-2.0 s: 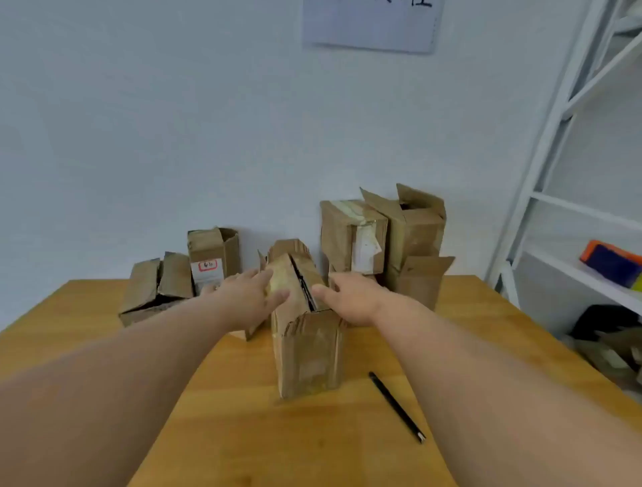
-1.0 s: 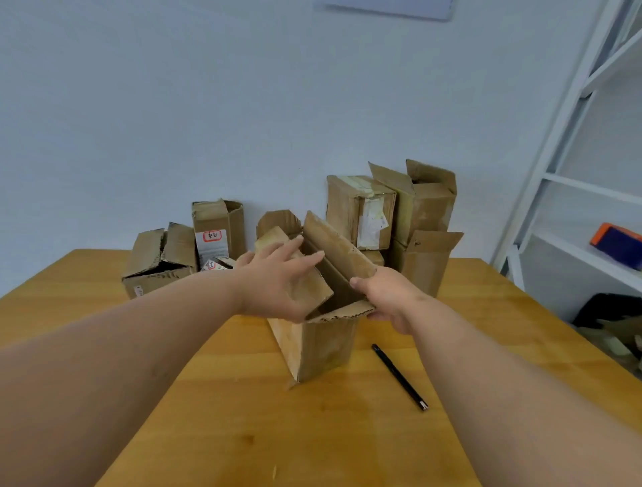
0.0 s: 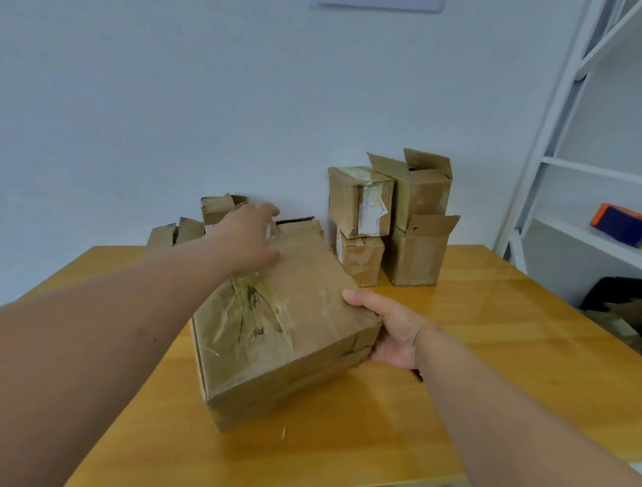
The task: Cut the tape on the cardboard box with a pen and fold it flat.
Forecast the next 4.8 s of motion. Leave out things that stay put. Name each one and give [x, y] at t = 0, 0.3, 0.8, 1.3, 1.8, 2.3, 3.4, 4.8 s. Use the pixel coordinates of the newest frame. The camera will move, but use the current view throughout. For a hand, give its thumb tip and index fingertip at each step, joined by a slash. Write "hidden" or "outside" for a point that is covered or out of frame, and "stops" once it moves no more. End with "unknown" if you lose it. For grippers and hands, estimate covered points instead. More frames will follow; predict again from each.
taped brown cardboard box: [284, 316] [292, 331] [298, 338] [300, 338] [296, 330] [297, 330] stops
black pen: [417, 376] [410, 365] [398, 349] [409, 345] [405, 342] [395, 338] [391, 356] [384, 353]
left hand: [287, 250]/[278, 212] [298, 340]/[292, 293] [311, 332]/[310, 291] [338, 319]/[333, 290] [334, 310]/[328, 289] [333, 314]/[328, 291] [328, 322]/[329, 294] [330, 318]/[321, 293]
right hand: [337, 304]/[331, 308] [341, 286]/[341, 312] [403, 349]/[407, 349] [405, 343]/[398, 340] [392, 340]/[382, 345] [384, 337]/[381, 350] [382, 358]/[388, 367] [376, 345]/[368, 329]

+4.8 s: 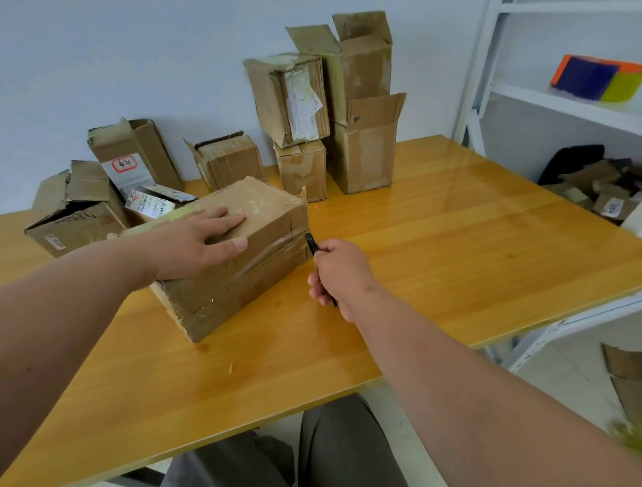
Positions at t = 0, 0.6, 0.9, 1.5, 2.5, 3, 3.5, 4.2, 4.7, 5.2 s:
taped brown cardboard box: [229, 263] [230, 262] [230, 263] [230, 262] [206, 264] [201, 266] [186, 273] [185, 273] [184, 272] [201, 266]
black pen: [319, 263] [305, 262] [289, 275] [258, 310] [237, 331] [223, 368] [240, 334] [222, 330] [223, 348] [266, 328]
left hand: [254, 238]/[250, 214] [246, 237]/[249, 211] [254, 238]/[252, 215] [247, 233]/[246, 209] [212, 267]/[228, 233] [221, 256]/[221, 226] [189, 302]/[216, 246] [201, 286]/[218, 238] [202, 288]/[218, 240] [235, 284]/[220, 240]
right hand: [323, 258]/[314, 244] [311, 260]/[300, 251] [294, 262]/[284, 250] [262, 284]/[253, 288] [238, 319]/[234, 331] [234, 349]/[209, 349] [247, 331]/[241, 307] [232, 340]/[235, 327] [233, 342]/[240, 345] [278, 327]/[272, 323]

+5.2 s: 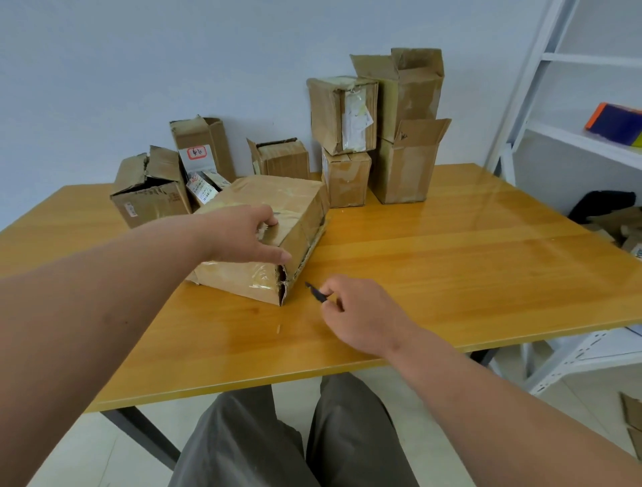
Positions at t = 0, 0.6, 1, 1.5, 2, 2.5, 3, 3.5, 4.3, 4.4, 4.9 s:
taped brown cardboard box: [266, 239] [281, 239] [280, 237] [290, 235] [285, 237] [290, 237] [284, 228] [293, 238] [268, 272] [267, 272] [255, 277]
black pen: [319, 294] [360, 284] [383, 279] stops
left hand: [295, 256]/[281, 222] [230, 270]/[265, 219] [230, 276]/[267, 229] [257, 259]/[274, 226] [246, 222]/[236, 249] [246, 217]/[237, 238] [247, 235]/[203, 194] [216, 247]/[250, 219] [256, 289]/[237, 255] [254, 290]/[236, 255] [254, 281]/[234, 251]
right hand: [325, 298]/[318, 296] [353, 249]/[354, 227] [352, 241]/[354, 234] [353, 245]/[376, 238] [305, 233]/[364, 208] [366, 234]/[366, 223] [350, 234]/[347, 218] [368, 249]/[359, 230] [328, 265]/[344, 248] [315, 266]/[317, 239] [284, 283]/[294, 253]

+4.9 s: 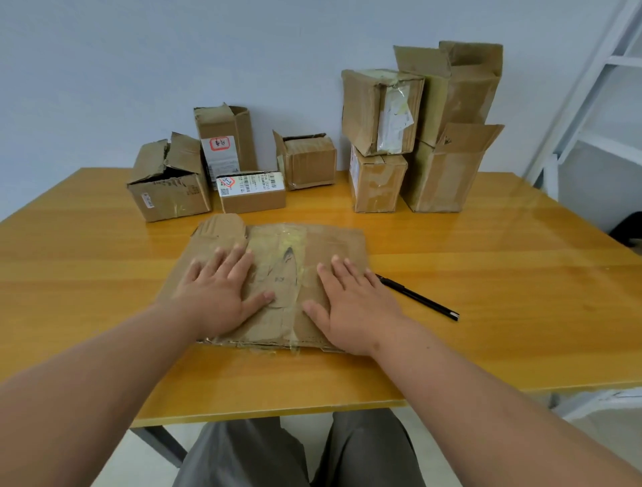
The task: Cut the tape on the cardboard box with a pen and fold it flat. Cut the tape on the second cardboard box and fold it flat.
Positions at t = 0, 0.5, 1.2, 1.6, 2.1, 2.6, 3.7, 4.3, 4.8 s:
taped brown cardboard box: [276, 285] [271, 285] [272, 285] [241, 306] [83, 337] [52, 283] [74, 222] stops
vivo cardboard box with white label: [170, 180] [170, 180] [170, 180] [170, 180] [170, 180] [170, 180] [169, 128] [261, 244] [269, 259]
left hand: [276, 292]/[254, 253] [276, 272]/[263, 248] [275, 273]/[274, 239] [239, 283]/[246, 258] [113, 307]/[112, 276] [116, 260]/[102, 235] [154, 203]/[121, 168] [212, 255]/[197, 182] [193, 256]/[190, 230]
right hand: [309, 296]/[319, 261] [273, 288]/[292, 256] [280, 286]/[287, 248] [265, 320]/[263, 277] [135, 346]/[136, 294] [112, 256]/[125, 263] [205, 156]/[204, 148] [317, 240]/[332, 250] [333, 252]/[335, 245]

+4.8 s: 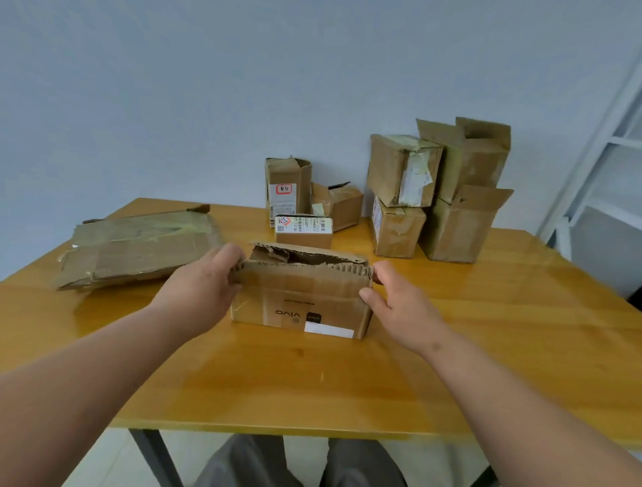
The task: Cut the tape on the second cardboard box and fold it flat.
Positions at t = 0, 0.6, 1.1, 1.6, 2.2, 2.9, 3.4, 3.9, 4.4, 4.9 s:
vivo cardboard box with white label: [302, 291] [307, 289] [309, 283] [307, 283] [308, 282] [313, 282] [312, 281] [321, 276] [319, 278] [312, 255]
left hand: [239, 283]/[240, 260] [274, 276]/[275, 279] [298, 277]/[295, 263] [282, 265]/[293, 251] [284, 266]/[290, 249] [280, 254]/[291, 243] [264, 252]/[280, 231] [268, 244]/[277, 228] [247, 264]/[255, 255] [249, 207]/[249, 233]
right hand: [359, 290]/[361, 284] [346, 290]/[353, 283] [354, 292]/[364, 266] [358, 280]/[369, 253] [362, 289]/[367, 261] [370, 297]/[367, 282] [358, 299]/[360, 264] [388, 252]/[375, 241] [399, 270]/[391, 270] [386, 249]/[376, 250]

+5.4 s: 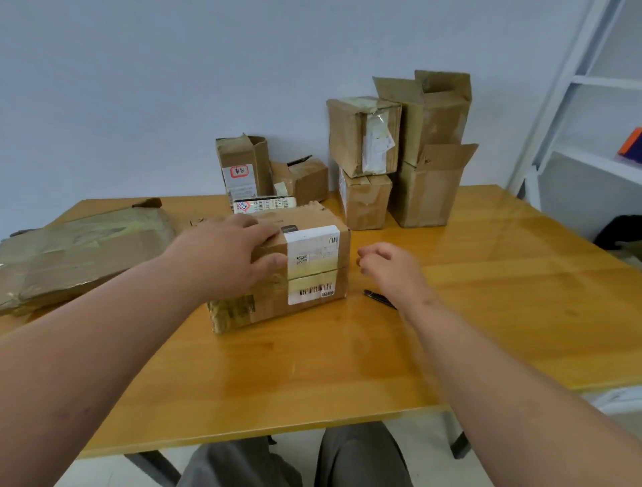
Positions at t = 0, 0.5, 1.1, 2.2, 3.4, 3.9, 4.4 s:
black pen: [381, 299] [402, 276] [384, 270] [393, 277] [363, 292] [333, 304] [270, 352]
vivo cardboard box with white label: [276, 266] [283, 269] [284, 269] [277, 268] [289, 270] stops
left hand: [287, 249]/[282, 221] [298, 249]/[292, 219] [299, 248]/[294, 220] [300, 253]/[294, 225] [313, 245]/[300, 223] [313, 243]/[299, 223] [307, 241]/[299, 221]
right hand: [361, 255]/[356, 250] [397, 279]/[400, 284] [375, 273]/[367, 270] [387, 277]/[383, 281] [354, 290]/[349, 278] [327, 299]/[320, 284] [263, 334]/[256, 324]

